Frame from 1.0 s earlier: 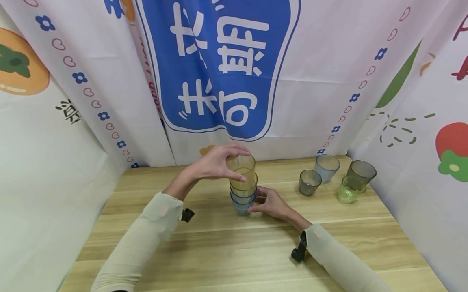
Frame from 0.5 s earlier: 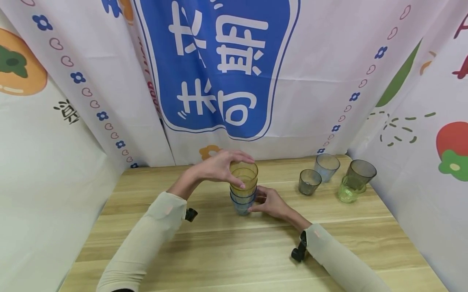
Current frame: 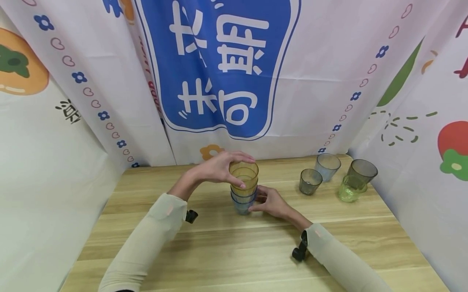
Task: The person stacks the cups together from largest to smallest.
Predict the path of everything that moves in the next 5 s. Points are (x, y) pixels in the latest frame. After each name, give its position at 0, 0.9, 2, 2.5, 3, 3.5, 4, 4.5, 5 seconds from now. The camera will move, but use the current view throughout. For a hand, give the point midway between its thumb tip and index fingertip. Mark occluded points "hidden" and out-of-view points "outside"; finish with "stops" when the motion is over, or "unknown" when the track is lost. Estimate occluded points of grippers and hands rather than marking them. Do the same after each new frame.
left hand: (245, 175) (225, 179) (230, 196) stops
right hand: (242, 199) (243, 200) (277, 179) (298, 166) (308, 162) (315, 160) stops

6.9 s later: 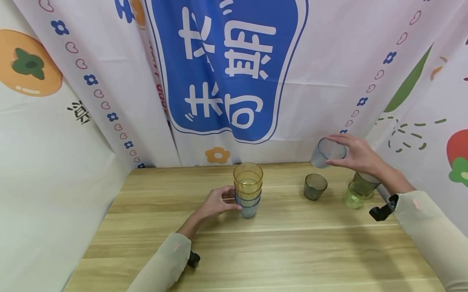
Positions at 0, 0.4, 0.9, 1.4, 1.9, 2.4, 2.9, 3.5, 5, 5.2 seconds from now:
light blue translucent cup: (328, 152) (323, 153) (316, 153) (307, 153) (294, 151) (281, 149) (266, 153) (255, 161) (250, 171) (250, 171)
right hand: (319, 151) (314, 152) (308, 154) (299, 154) (289, 152) (276, 150) (260, 153) (247, 160) (244, 166) (249, 166)

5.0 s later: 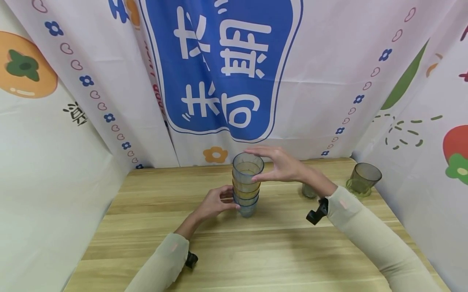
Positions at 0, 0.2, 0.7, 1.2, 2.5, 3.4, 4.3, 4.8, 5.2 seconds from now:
right hand: (242, 165) (247, 165) (262, 162) (281, 164) (328, 164) (350, 169) (355, 171) stops

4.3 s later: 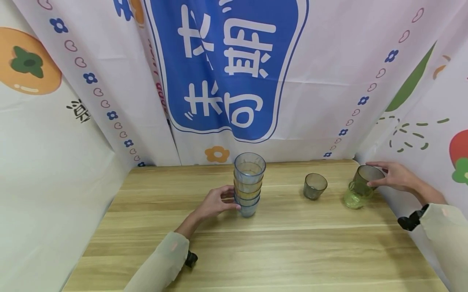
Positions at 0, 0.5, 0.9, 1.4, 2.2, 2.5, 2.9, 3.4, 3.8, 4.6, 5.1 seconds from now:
tall smoky gray cup: (367, 179) (367, 179) (367, 179) (366, 170) (356, 162) (352, 159) (348, 157) (340, 155) (332, 154) (313, 152) (302, 148)
right hand: (358, 174) (358, 174) (358, 173) (358, 166) (349, 158) (345, 156) (341, 154) (333, 153) (325, 152) (310, 150) (298, 147)

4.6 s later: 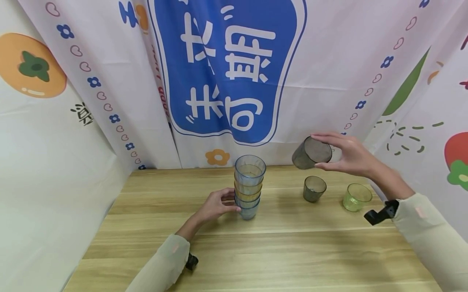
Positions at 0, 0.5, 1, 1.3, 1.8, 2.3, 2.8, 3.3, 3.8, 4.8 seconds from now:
tall smoky gray cup: (312, 152) (302, 149) (292, 144) (284, 143) (269, 146) (261, 152) (256, 158) (252, 162) stops
right hand: (309, 153) (297, 149) (290, 145) (284, 143) (269, 146) (259, 150) (250, 155) (246, 158) (245, 158) (262, 161)

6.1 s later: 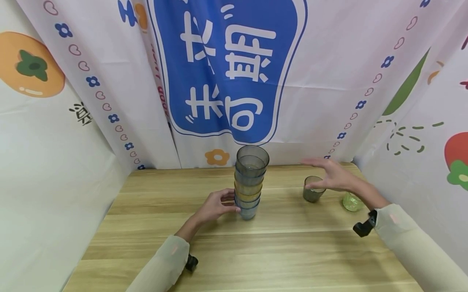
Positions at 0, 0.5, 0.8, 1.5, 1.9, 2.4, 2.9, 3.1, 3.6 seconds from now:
short smoky gray cup: (314, 190) (314, 190) (314, 190) (314, 188) (314, 189) (315, 190) (312, 187) (310, 185) (306, 182)
right hand: (296, 174) (304, 178) (307, 182) (308, 185) (307, 186) (307, 186) (305, 184) (303, 182) (301, 179)

